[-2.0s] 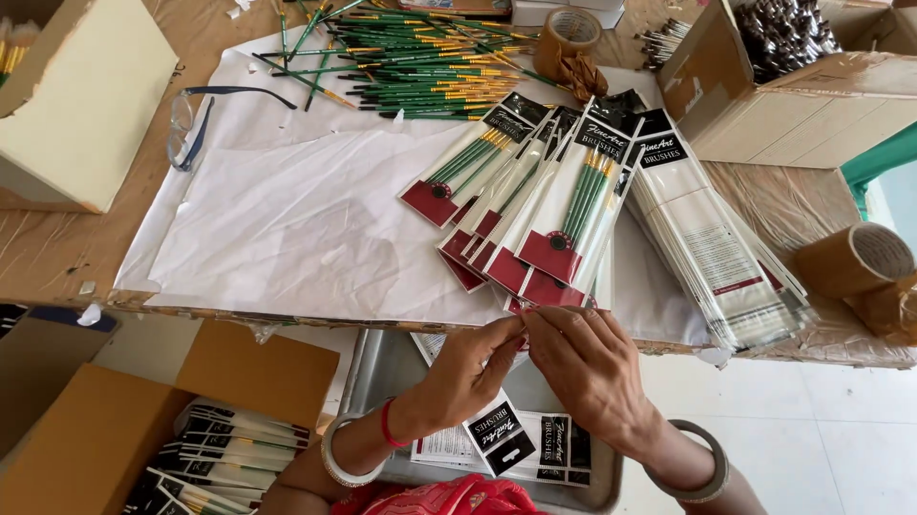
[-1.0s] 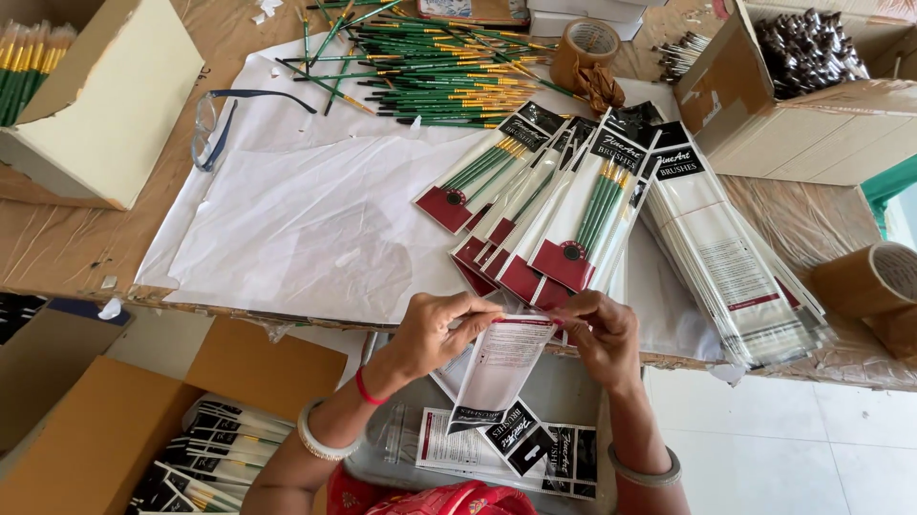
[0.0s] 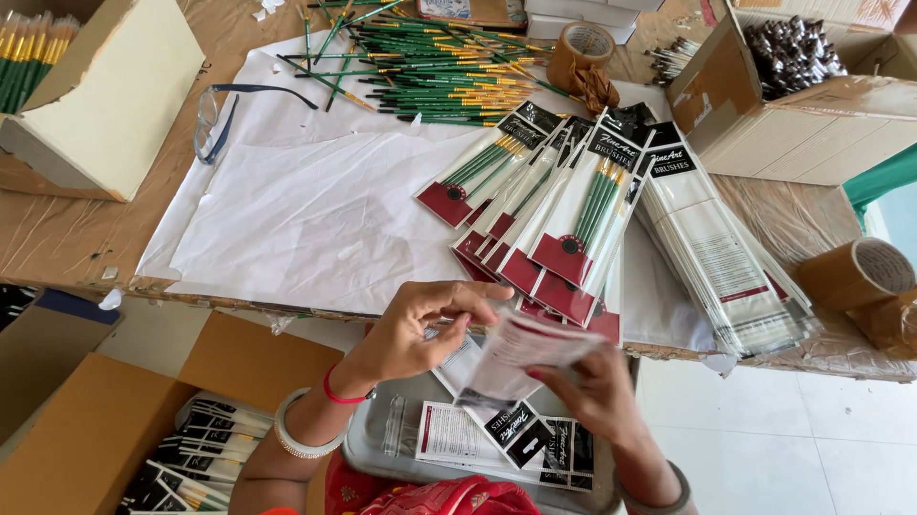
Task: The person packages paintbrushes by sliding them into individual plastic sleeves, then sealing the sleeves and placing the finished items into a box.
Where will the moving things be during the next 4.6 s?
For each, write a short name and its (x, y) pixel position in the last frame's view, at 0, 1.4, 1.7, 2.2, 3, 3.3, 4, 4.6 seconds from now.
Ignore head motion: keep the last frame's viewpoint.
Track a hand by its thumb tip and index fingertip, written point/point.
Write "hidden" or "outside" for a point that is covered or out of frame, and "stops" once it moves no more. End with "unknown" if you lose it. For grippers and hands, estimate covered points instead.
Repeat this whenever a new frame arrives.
paintbrush pack in plastic sleeve: (519, 365) (568, 152) stops
paintbrush pack in plastic sleeve: (484, 402) (512, 377) (547, 321) (548, 343) (537, 340) (530, 327) (521, 346) (516, 366)
left hand: (468, 323)/(491, 313) (506, 347)/(516, 327) (523, 321)/(536, 306) (532, 361)/(550, 331) (520, 344)/(536, 316) (494, 332)/(511, 309) (499, 292)/(508, 281) (510, 294)/(509, 282)
right hand: (541, 374)/(539, 355) (495, 405)/(497, 385) (581, 345)/(590, 330) (586, 327)/(584, 313) (554, 317)/(561, 316) (733, 303)/(746, 297) (570, 296)/(570, 293) (559, 304)/(556, 294)

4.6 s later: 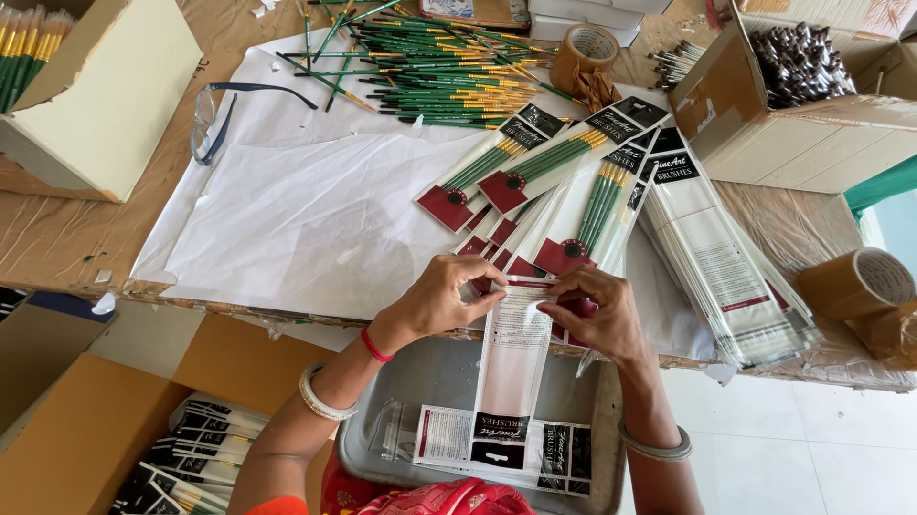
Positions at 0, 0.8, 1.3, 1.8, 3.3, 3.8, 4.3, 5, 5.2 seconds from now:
paintbrush pack in plastic sleeve: (512, 369) (652, 216) (577, 197) stops
paintbrush pack in plastic sleeve: (530, 451) (530, 451) (498, 439) (563, 401) (523, 365) (497, 365) (500, 355) (556, 216) (557, 210)
left hand: (504, 296)/(503, 284) (448, 313)/(467, 301) (448, 289)/(458, 286) (458, 364)/(478, 307) (523, 342)/(537, 329) (492, 323)/(506, 320) (499, 322)/(507, 302) (413, 451)/(407, 427) (408, 452)/(406, 427)
right hand: (553, 305)/(551, 295) (635, 290)/(625, 259) (484, 450)/(485, 403) (517, 420)/(517, 404) (572, 362)/(572, 352) (568, 328)/(561, 330) (558, 335)/(560, 326) (587, 306)/(574, 279) (488, 441)/(488, 416)

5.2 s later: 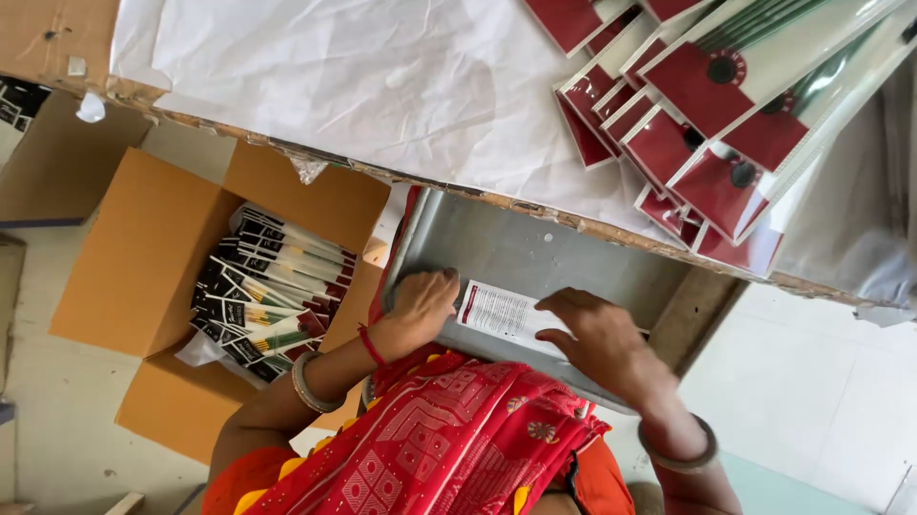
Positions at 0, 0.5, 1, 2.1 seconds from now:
paintbrush pack in plastic sleeve: (789, 34) outside outside outside
paintbrush pack in plastic sleeve: (533, 323) (552, 347) (611, 316) (638, 312)
left hand: (450, 312)/(449, 288) (329, 223)/(311, 210) (586, 307)/(601, 285) (588, 310)/(631, 288)
right hand: (541, 335)/(545, 308) (542, 345)/(539, 329) (559, 340)/(578, 300) (848, 327)/(858, 291)

